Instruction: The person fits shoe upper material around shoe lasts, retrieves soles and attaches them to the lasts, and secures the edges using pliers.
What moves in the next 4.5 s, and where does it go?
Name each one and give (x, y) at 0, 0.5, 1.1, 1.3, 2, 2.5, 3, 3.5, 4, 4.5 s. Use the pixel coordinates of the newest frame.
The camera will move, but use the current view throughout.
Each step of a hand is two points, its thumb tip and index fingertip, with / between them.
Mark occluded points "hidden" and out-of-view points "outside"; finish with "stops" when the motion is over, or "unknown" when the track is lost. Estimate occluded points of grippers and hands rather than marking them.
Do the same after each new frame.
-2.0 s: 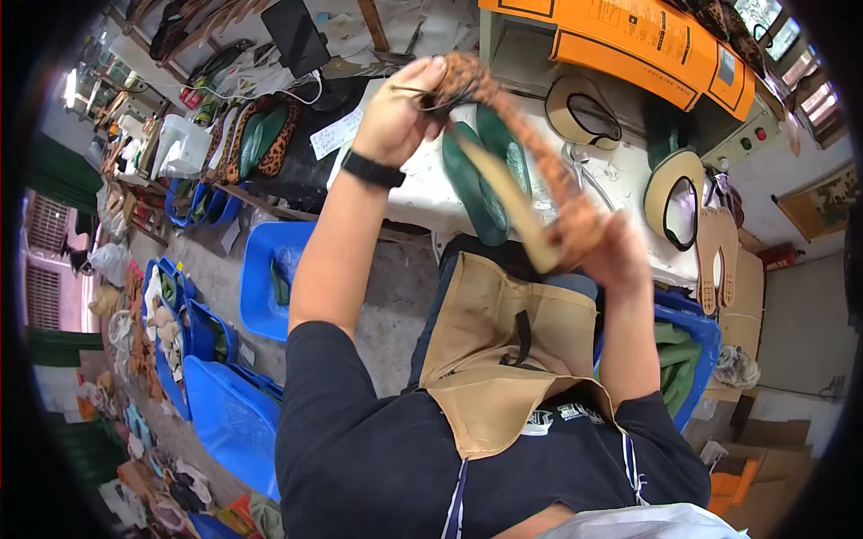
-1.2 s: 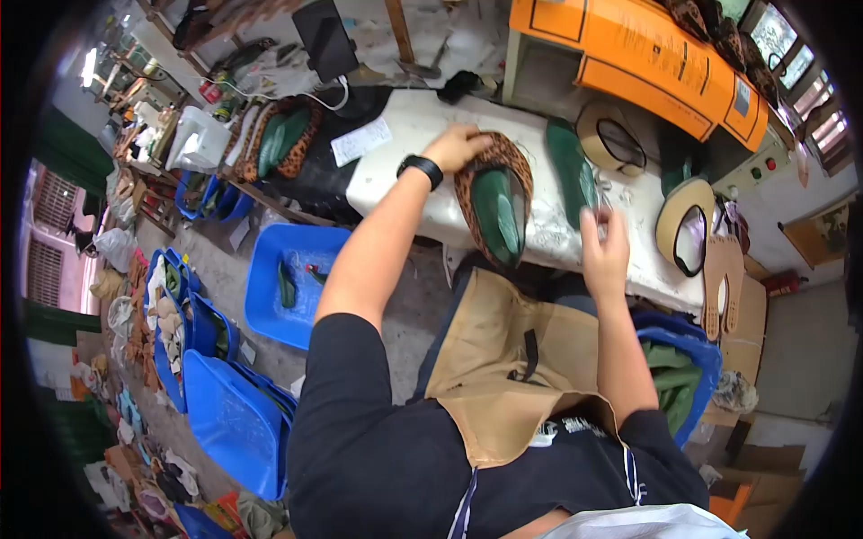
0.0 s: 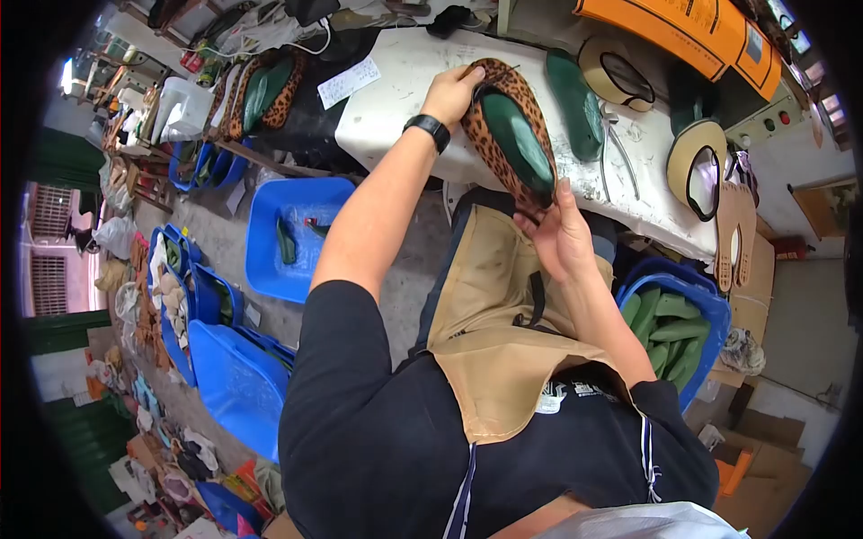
leopard-print shoe upper: (502, 128) (518, 143) (513, 146) (508, 125) (529, 283) (533, 233) (530, 193) (650, 221) (628, 469) (529, 276)
green shoe last: (516, 139) (505, 129) (496, 133) (509, 161) (543, 340) (540, 337) (552, 294) (577, 466) (534, 505) (507, 372)
left hand: (478, 76)/(483, 77) (491, 76)/(502, 77) (486, 80)/(492, 82) (488, 66)/(494, 64) (543, 252)/(543, 247) (534, 178)/(532, 185) (517, 115)/(522, 123) (683, 133)/(682, 129) (691, 491)/(704, 488) (530, 240)/(536, 235)
right hand: (558, 185)/(528, 183) (553, 185)/(533, 167) (552, 181)/(530, 172) (566, 202)/(541, 197) (559, 250)/(560, 249) (563, 255)/(542, 256) (570, 256)/(551, 226) (613, 242)/(587, 223) (645, 392)/(622, 353) (533, 256)/(531, 243)

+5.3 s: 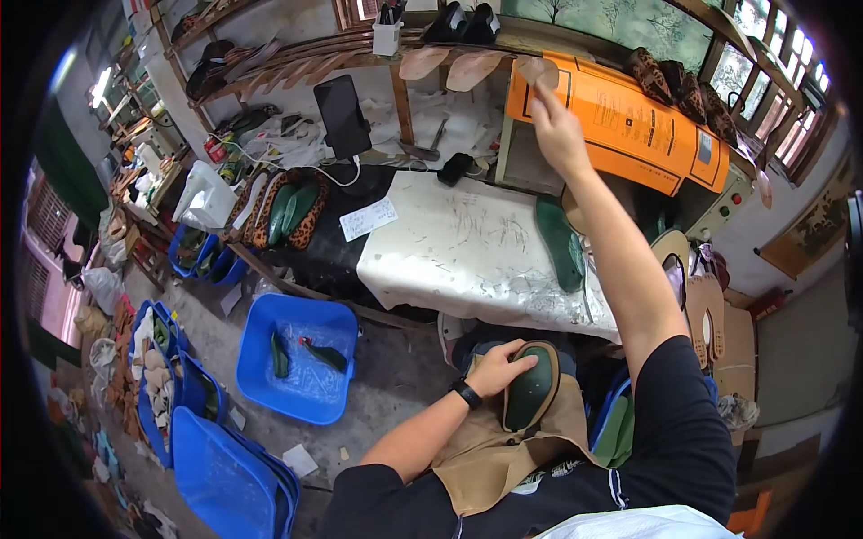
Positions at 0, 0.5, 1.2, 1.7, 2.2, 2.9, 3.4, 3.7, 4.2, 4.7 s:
tan shoe sole: (538, 73) (561, 49) (534, 73) stops
brown shoe sole: hidden hidden hidden (775, 60) (745, 151) (785, 64) hidden hidden hidden hidden
right hand: (533, 105)/(537, 83) (586, 65)/(583, 54) (590, 13)/outside (743, 54)/(742, 40) (788, 119)/(777, 96) unknown

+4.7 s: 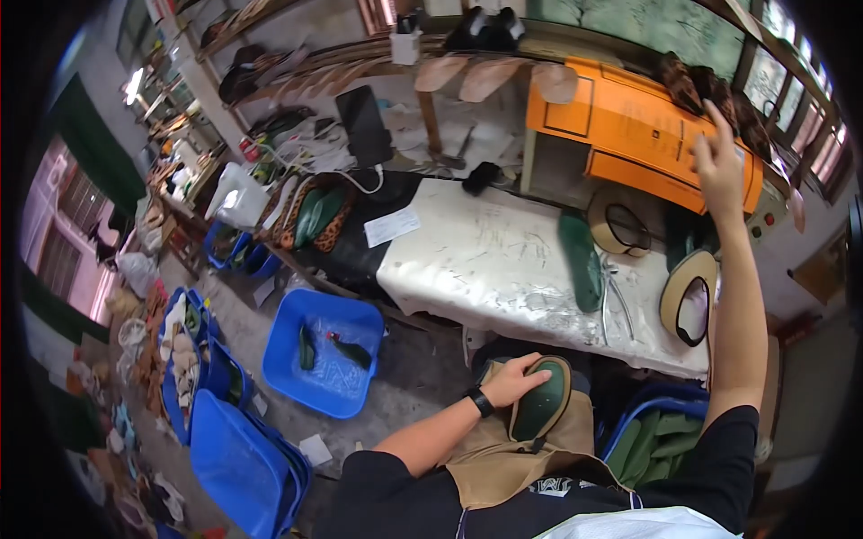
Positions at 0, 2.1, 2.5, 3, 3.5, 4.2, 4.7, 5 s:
leopard-print shoe upper: (542, 400) (463, 369) (471, 380) (471, 383) (479, 385) (503, 412) (539, 411) (522, 415)
green shoe last: (541, 400) (462, 373) (470, 382) (469, 384) (477, 387) (502, 412) (537, 411) (526, 409)
glossy brown shoe sole: hidden hidden hidden hidden hidden (574, 285) (607, 318) (555, 393)
left hand: (548, 375)/(550, 366) (449, 347)/(452, 338) (455, 351)/(459, 346) (455, 357)/(460, 350) (464, 361)/(464, 353) (500, 383)/(501, 377) (542, 380)/(546, 375) (539, 375)/(543, 369)
right hand: (703, 142)/(708, 108) (412, 129)/(415, 92) (397, 27)/outside outside outside (592, 269)/(589, 249) (621, 324)/(617, 306) (573, 394)/(570, 368)

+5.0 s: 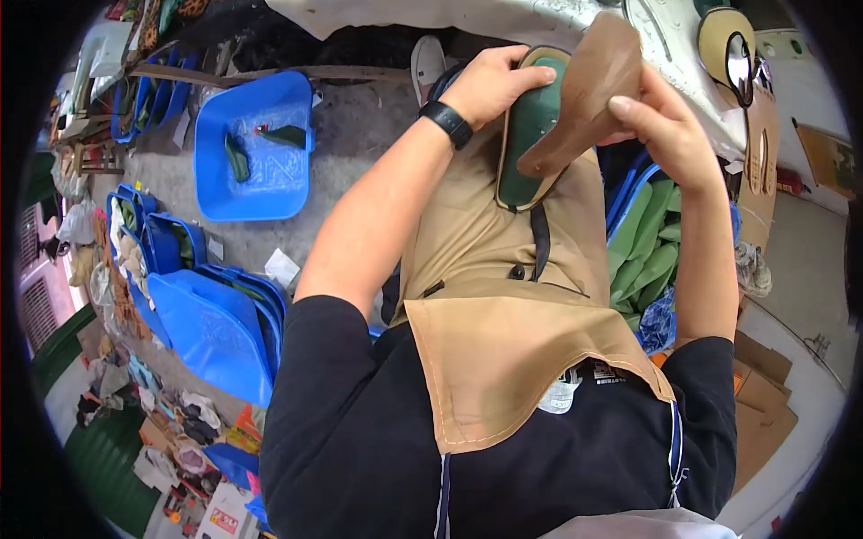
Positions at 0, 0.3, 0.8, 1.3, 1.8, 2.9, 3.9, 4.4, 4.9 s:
leopard-print shoe upper: (523, 141) (534, 129) (535, 129) (545, 127) (547, 129) (548, 126) (551, 128) (551, 131) (555, 139)
green shoe last: (529, 132) (528, 127) (527, 127) (540, 125) (543, 129) (547, 125) (550, 128) (550, 132) (554, 139)
glossy brown shoe sole: (587, 97) (549, 130) (547, 134) (552, 135) (549, 130) (551, 130) (554, 131) (554, 135) (557, 143)
metal lasting pliers: (650, 27) (650, 27) (650, 27) (650, 27) (650, 27) (661, 37) (611, 118) (600, 127) (589, 131)
left hand: (546, 73)/(549, 71) (545, 71)/(553, 68) (547, 72)/(557, 68) (545, 47)/(553, 75) (540, 38)/(551, 80) (556, 76)/(559, 72) (564, 83)/(574, 64) (563, 86)/(574, 69) (563, 93)/(575, 81)
right hand: (625, 97)/(605, 60) (572, 133)/(556, 104) (568, 140)/(553, 112) (570, 146)/(569, 145) (569, 139)/(584, 163) (668, 68)/(674, 54) (618, 132)/(621, 162) (596, 149)/(603, 176) (593, 167)/(604, 187)

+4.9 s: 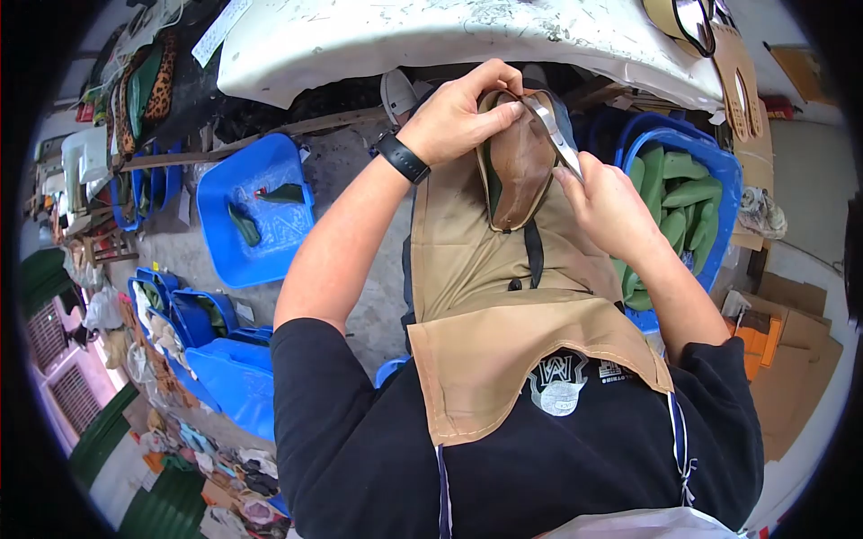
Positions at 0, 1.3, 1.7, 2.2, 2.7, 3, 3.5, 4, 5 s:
leopard-print shoe upper: (518, 159) (536, 152) (538, 149) (536, 145) (543, 142) (533, 149) (498, 140) (498, 140) (504, 160)
green shoe last: (516, 160) (533, 152) (538, 151) (537, 148) (543, 146) (532, 152) (500, 145) (498, 142) (504, 163)
glossy brown shoe sole: (520, 163) (539, 153) (543, 151) (542, 147) (549, 145) (536, 152) (503, 144) (501, 142) (507, 163)
metal lasting pliers: (556, 135) (585, 155) (564, 153) (556, 153) (576, 152) (576, 164) (565, 191) (551, 185) (576, 138)
left hand: (513, 111)/(522, 95) (530, 152)/(512, 111) (526, 150)/(511, 110) (523, 150)/(512, 112) (530, 153)/(524, 123) (526, 134)/(511, 104) (513, 122)/(492, 101) (517, 127)/(490, 105) (518, 147)/(499, 102)
right hand: (563, 175)/(580, 190) (596, 184)/(614, 198) (586, 182)/(604, 188) (577, 180)/(595, 184) (598, 180)/(615, 184) (589, 193)/(606, 201) (556, 193)/(551, 222) (533, 188)/(526, 213) (550, 173)/(555, 196)

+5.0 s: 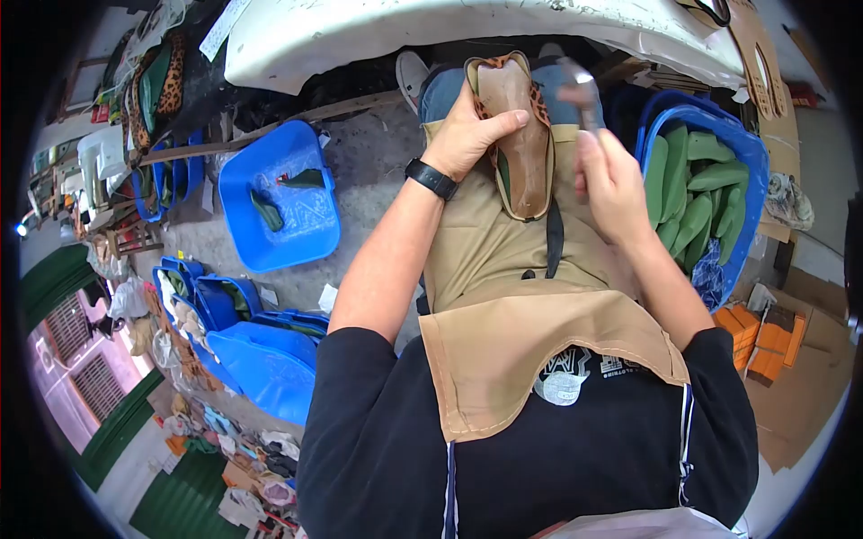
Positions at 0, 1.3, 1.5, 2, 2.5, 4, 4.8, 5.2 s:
leopard-print shoe upper: (514, 135) (536, 137) (536, 134) (536, 137) (541, 141) (548, 155) (540, 158) (531, 160)
green shoe last: (514, 137) (537, 139) (537, 138) (537, 139) (541, 144) (549, 156) (546, 158) (533, 161)
glossy brown shoe sole: (516, 137) (542, 139) (542, 138) (543, 139) (548, 144) (555, 157) (551, 158) (538, 161)
metal lasting pliers: (585, 108) (586, 116) (584, 117) (590, 112) (589, 116) (612, 119) (619, 122) (576, 130)
left hand: (526, 120)/(507, 76) (526, 107)/(530, 72) (523, 102)/(524, 66) (531, 95)/(536, 61) (535, 91)/(548, 68) (561, 75)/(568, 72) (566, 78)/(575, 85) (533, 78)/(546, 83)
right hand: (562, 147)/(569, 172) (618, 144)/(644, 142) (610, 147)/(635, 145) (617, 145)/(642, 146) (619, 145)/(643, 148) (628, 152)/(652, 165) (622, 163)/(639, 184) (585, 166)/(604, 185)

